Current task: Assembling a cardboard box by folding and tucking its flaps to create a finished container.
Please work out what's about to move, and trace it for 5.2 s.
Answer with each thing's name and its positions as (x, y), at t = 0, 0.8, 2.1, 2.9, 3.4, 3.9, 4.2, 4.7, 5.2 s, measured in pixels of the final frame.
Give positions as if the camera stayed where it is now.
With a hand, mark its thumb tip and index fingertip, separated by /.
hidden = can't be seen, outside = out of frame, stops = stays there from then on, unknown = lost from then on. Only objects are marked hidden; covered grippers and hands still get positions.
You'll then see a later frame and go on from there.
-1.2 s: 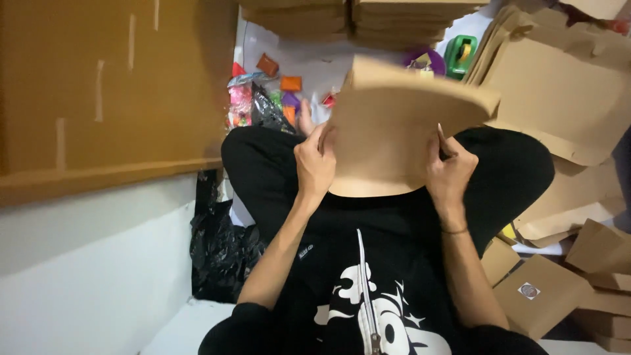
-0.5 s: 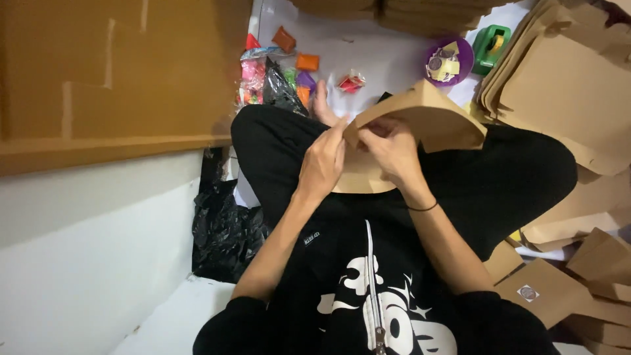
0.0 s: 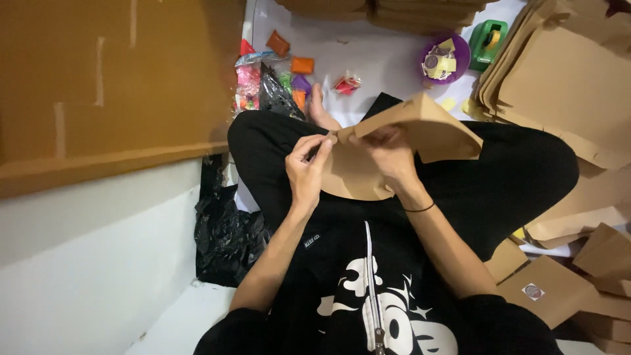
brown cardboard box: (406, 136) (404, 164) (404, 183) (407, 156) (403, 156) (409, 154) (376, 119) (379, 114) (383, 108)
left hand: (331, 141)/(330, 139) (342, 141)/(337, 140) (349, 160)/(345, 152) (347, 149)/(343, 128) (340, 155)/(336, 138) (335, 156)/(337, 133) (309, 139)/(313, 131) (322, 103)/(328, 95) (338, 96)/(344, 98)
right hand: (349, 131)/(354, 133) (342, 158)/(352, 150) (357, 164)/(357, 151) (356, 157)/(366, 142) (354, 149)/(356, 139) (344, 156)/(348, 146) (360, 157)/(364, 160) (435, 107)/(427, 109) (426, 124)/(435, 77)

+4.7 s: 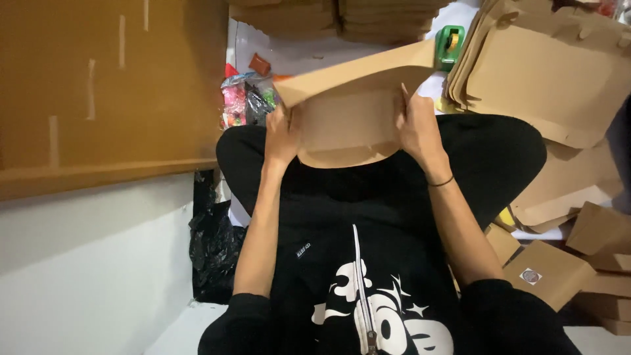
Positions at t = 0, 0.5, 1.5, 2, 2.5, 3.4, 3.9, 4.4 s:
brown cardboard box: (352, 110) (354, 103) (372, 92) (355, 83) (352, 86) (360, 110) (368, 102) (348, 90)
left hand: (298, 103)/(304, 97) (311, 95)/(318, 98) (252, 114)/(303, 87) (328, 90)/(298, 87) (310, 94)/(324, 90) (317, 112)/(344, 98) (296, 114)/(325, 90) (329, 111)/(306, 100)
right hand: (402, 99)/(396, 103) (394, 112)/(396, 70) (426, 78)/(435, 50) (396, 114)/(411, 86) (385, 132)/(409, 88) (401, 105)/(402, 68) (437, 74)/(411, 48) (393, 112)/(373, 67)

